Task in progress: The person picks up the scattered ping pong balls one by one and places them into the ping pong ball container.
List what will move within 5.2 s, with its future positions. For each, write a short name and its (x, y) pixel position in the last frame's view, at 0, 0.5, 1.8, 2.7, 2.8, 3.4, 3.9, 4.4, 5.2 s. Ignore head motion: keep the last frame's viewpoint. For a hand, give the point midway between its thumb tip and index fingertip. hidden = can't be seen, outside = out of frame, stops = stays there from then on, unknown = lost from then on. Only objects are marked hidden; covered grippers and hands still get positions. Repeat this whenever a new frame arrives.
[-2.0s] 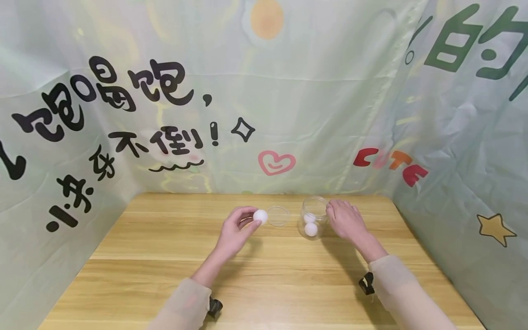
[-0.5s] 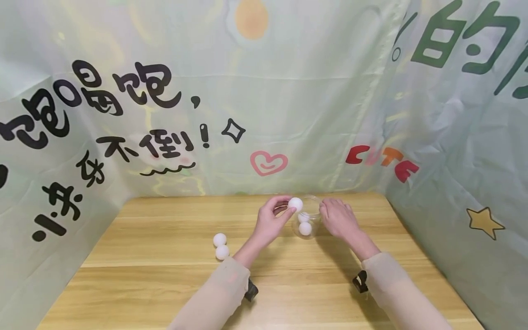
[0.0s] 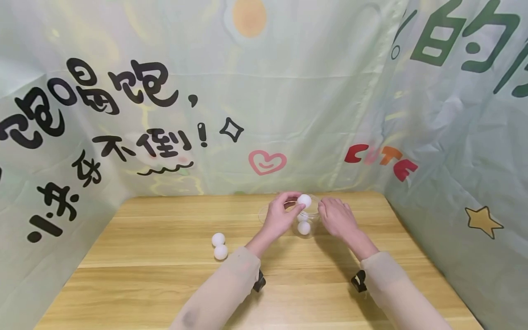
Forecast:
white ping pong ball: (304, 202) (307, 202) (312, 219) stops
left hand: (308, 201) (312, 202) (305, 199) (278, 207) (273, 209) (246, 218) (230, 228) (223, 241) (227, 254)

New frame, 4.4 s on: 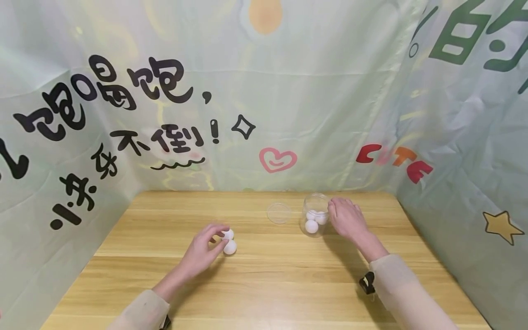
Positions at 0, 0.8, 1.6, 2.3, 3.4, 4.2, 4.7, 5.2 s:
white ping pong ball: (230, 247) (231, 249) (233, 252) (237, 251) (247, 234) (259, 224) (268, 217) (277, 213)
left hand: (232, 237) (236, 249) (239, 254) (242, 253) (251, 235) (263, 225) (273, 218) (281, 214)

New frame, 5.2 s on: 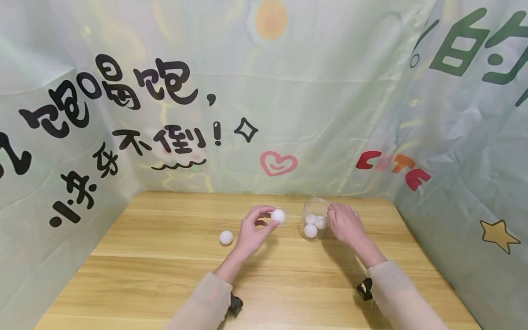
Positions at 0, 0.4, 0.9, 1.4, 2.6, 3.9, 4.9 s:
white ping pong ball: (278, 216) (288, 215) (297, 209) (306, 203) (312, 204) (309, 219) (309, 219)
left hand: (282, 217) (291, 216) (302, 209) (311, 203) (319, 204) (315, 202) (286, 206)

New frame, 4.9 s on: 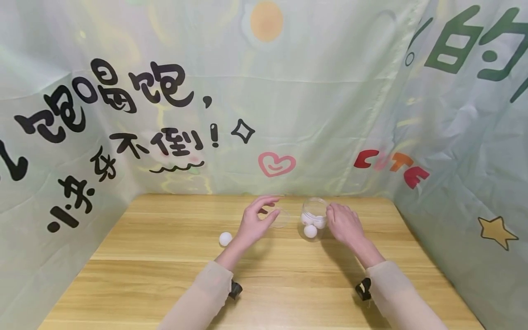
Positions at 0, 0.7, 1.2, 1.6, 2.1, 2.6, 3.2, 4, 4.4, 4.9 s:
white ping pong ball: (225, 239) (225, 239) (225, 239) (225, 239) (225, 239) (225, 238) (226, 238) (226, 237) (230, 234) (235, 232)
left hand: (284, 206) (260, 213) (243, 219) (233, 225) (230, 233) (231, 237) (231, 240) (231, 239) (235, 235) (239, 233)

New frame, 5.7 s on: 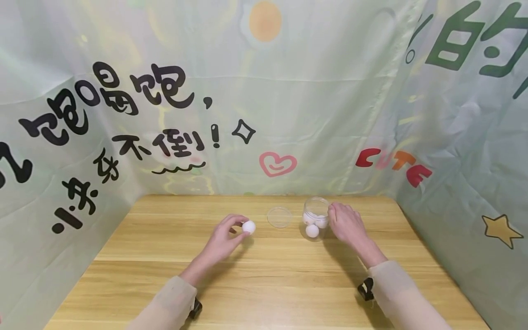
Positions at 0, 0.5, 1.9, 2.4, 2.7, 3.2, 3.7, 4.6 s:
white ping pong ball: (248, 227) (256, 224) (283, 213) (294, 207) (300, 204) (309, 202) (311, 202) (317, 209)
left hand: (253, 229) (261, 225) (288, 213) (299, 207) (304, 205) (314, 202) stops

